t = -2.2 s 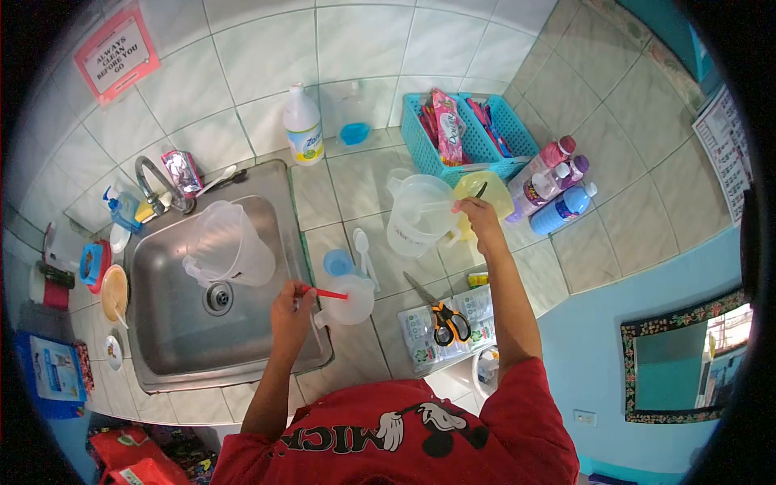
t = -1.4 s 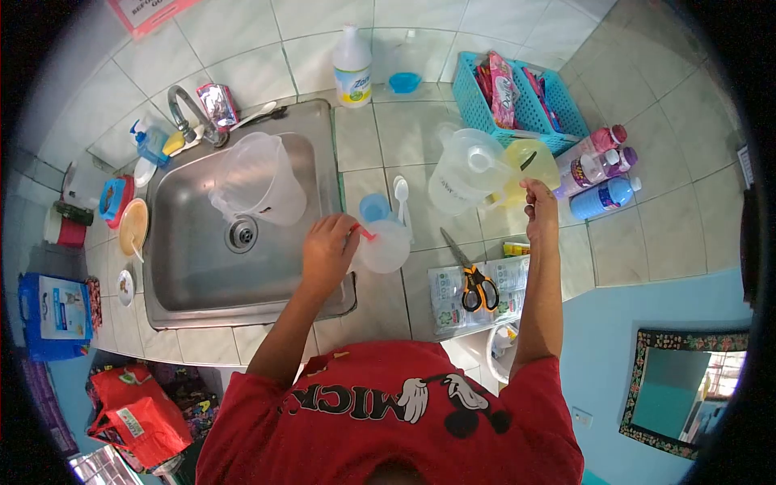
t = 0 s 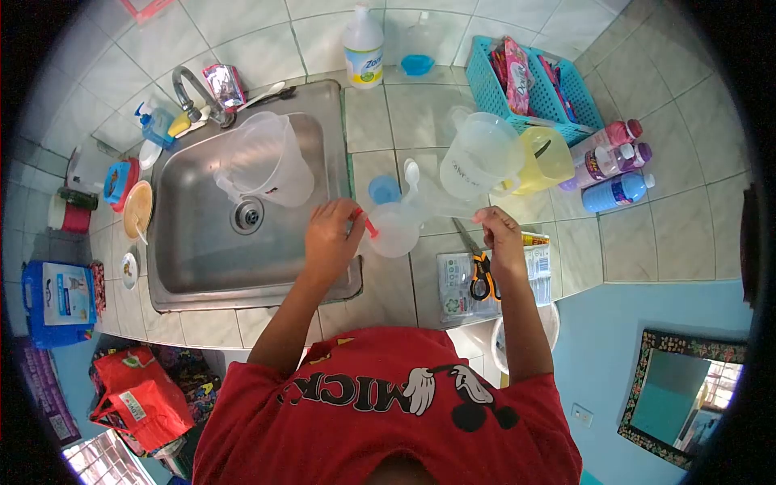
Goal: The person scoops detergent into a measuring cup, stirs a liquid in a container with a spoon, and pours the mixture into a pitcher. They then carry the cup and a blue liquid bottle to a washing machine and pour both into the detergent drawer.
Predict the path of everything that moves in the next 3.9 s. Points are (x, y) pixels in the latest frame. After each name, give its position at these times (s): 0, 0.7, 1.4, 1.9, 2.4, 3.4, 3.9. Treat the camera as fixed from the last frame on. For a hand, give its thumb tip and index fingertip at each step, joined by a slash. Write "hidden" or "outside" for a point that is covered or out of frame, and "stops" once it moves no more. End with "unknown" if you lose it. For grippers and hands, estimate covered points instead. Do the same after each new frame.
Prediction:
clear plastic scoop: (427, 210) (415, 223) (495, 169) (491, 151) (502, 167) (494, 175) hidden
right hand: (483, 214)/(479, 218) (453, 248)/(455, 239) (522, 194)/(515, 194) (512, 166)/(521, 171) (521, 202)/(525, 200) (503, 214)/(506, 212) (495, 221)/(498, 217)

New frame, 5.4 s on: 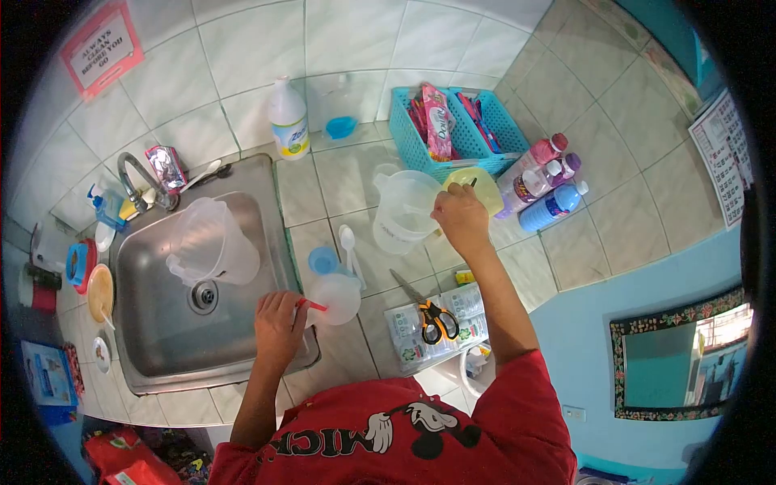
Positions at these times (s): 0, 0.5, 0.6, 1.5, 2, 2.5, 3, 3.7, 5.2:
red plastic spoon: (314, 304) (314, 305) (314, 305) (324, 301) (333, 293) (324, 288) (326, 296) (333, 285) (321, 284)
orange and black scissors: (430, 312) (430, 312) (430, 312) (430, 312) (430, 312) (430, 312) (452, 312) (529, 292) (515, 294)
bunch of detergent sachets: (439, 326) (439, 326) (439, 326) (439, 326) (439, 326) (439, 326) (439, 326) (439, 326) (585, 169)
left hand: (305, 306)/(298, 302) (306, 306)/(300, 303) (306, 307)/(299, 304) (313, 300)/(309, 294) (316, 292)/(314, 288) (313, 289)/(309, 285) (307, 283)/(303, 280) (317, 270)/(313, 265) (307, 277)/(301, 262)
right hand: (435, 218)/(441, 212) (454, 208)/(458, 202) (447, 217)/(454, 212) (422, 287)/(423, 281) (372, 337)/(372, 328) (383, 330)/(382, 323) (438, 332)/(446, 322) (523, 311)/(530, 307) (650, 154)/(633, 125)

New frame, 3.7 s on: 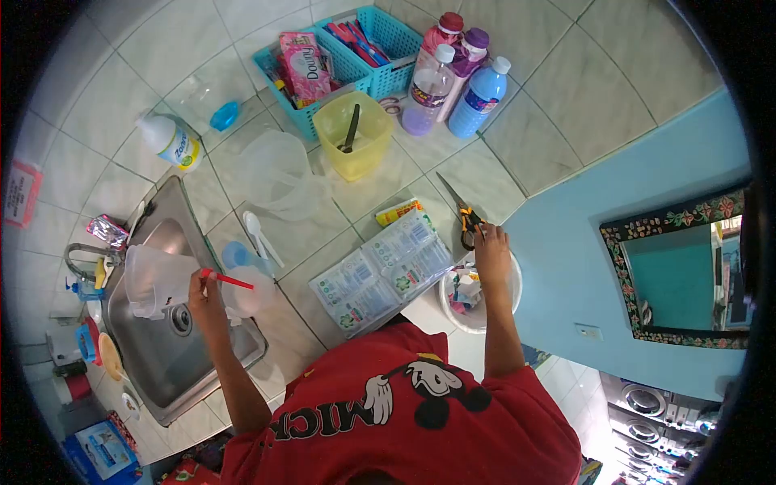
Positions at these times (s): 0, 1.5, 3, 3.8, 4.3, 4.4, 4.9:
red plastic spoon: (233, 281) (223, 284) (225, 283) (227, 295) (222, 293) (220, 299) (231, 295)
bunch of detergent sachets: (382, 269) (381, 32) stops
left hand: (211, 275)/(209, 270) (210, 282)/(201, 271) (205, 282)/(203, 278) (218, 292)/(211, 291) (216, 292)/(211, 291) (214, 294)/(209, 293) (223, 293)/(218, 289)
right hand: (476, 237)/(485, 229) outside outside/(241, 479) (317, 307)/(310, 301) (329, 303)/(326, 297) (330, 305)/(326, 299) (300, 302)/(294, 291)

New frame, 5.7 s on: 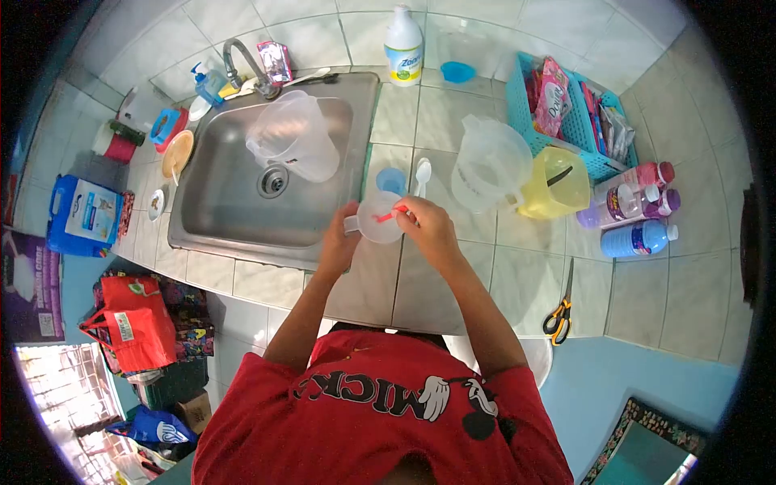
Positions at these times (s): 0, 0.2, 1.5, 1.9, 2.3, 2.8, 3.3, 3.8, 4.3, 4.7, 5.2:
small translucent measuring cup: (381, 217) (386, 217) (453, 464) outside outside outside outside outside outside outside outside
red plastic spoon: (389, 215) (398, 227) outside outside outside outside outside outside outside outside outside
left hand: (361, 232)/(354, 207) (361, 233)/(356, 216) (438, 466)/(458, 463) outside outside outside outside outside outside outside outside
right hand: (399, 213)/(402, 210) (407, 227)/(410, 222) outside outside outside outside outside outside outside outside outside

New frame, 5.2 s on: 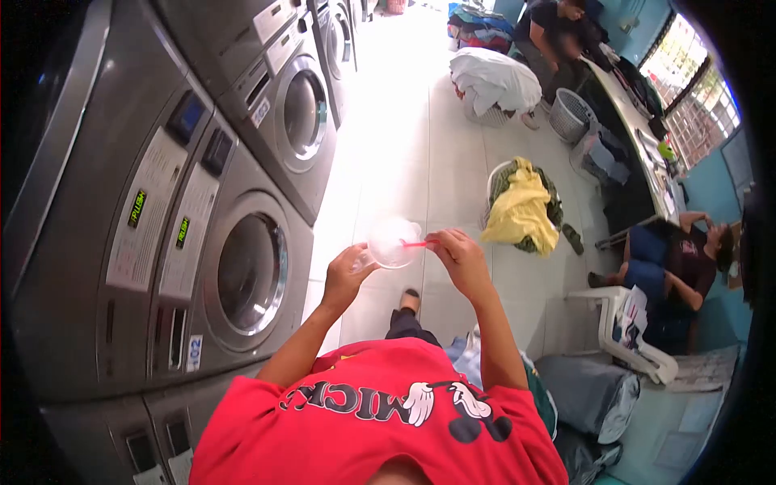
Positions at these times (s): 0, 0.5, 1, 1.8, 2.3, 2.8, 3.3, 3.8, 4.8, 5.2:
small translucent measuring cup: (393, 242) (390, 107) (388, 42) (384, 2) outside outside outside stops
red plastic spoon: (416, 244) (398, 85) (393, 27) outside outside outside outside stops
left hand: (377, 269)/(366, 251) (382, 122)/(372, 116) (380, 49)/(374, 46) (380, 6)/(374, 5) outside outside outside stops
right hand: (430, 247)/(431, 240) (406, 86)/(406, 84) (400, 27)/(400, 26) outside outside outside outside stops

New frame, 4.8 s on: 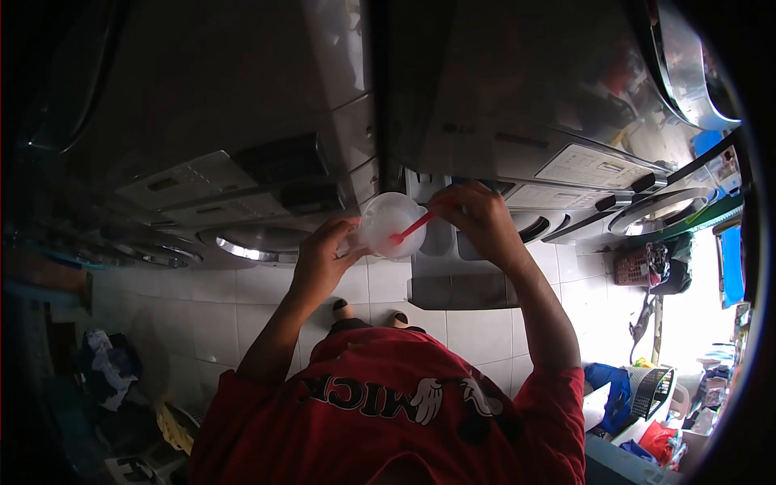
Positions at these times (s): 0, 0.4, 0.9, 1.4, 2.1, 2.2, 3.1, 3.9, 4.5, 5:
red plastic spoon: (413, 226) (417, 216) (415, 221) (412, 215) (405, 231) (412, 218) (390, 218) (396, 231) (410, 202) (422, 223)
right hand: (441, 210)/(436, 203) (448, 208)/(443, 200) (444, 207)/(439, 199) (435, 205)/(430, 197) (427, 216)/(422, 211) (433, 208)/(429, 201) (424, 207)/(419, 202) (424, 211)/(418, 206) (439, 195)/(434, 190) (452, 212)/(449, 206)

